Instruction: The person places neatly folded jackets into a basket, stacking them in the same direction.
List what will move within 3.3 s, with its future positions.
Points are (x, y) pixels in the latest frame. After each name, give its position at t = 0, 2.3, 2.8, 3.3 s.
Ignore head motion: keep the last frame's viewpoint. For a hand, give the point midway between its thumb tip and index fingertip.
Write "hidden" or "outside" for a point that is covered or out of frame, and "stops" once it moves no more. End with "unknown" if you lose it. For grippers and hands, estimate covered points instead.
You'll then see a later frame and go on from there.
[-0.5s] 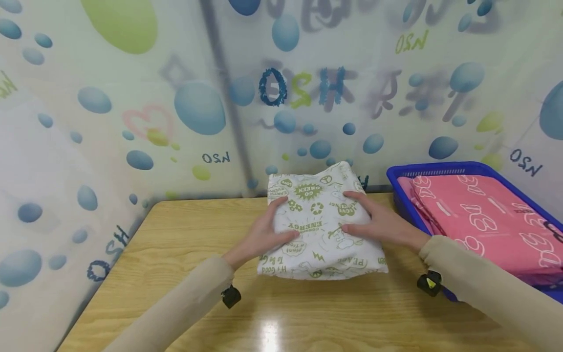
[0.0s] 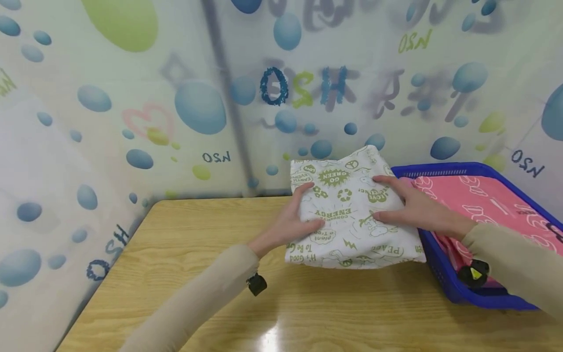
folded jacket in white bag with green print: (354, 210) (481, 208) (478, 208) (475, 207)
left hand: (314, 202) (453, 211) (440, 226) unknown

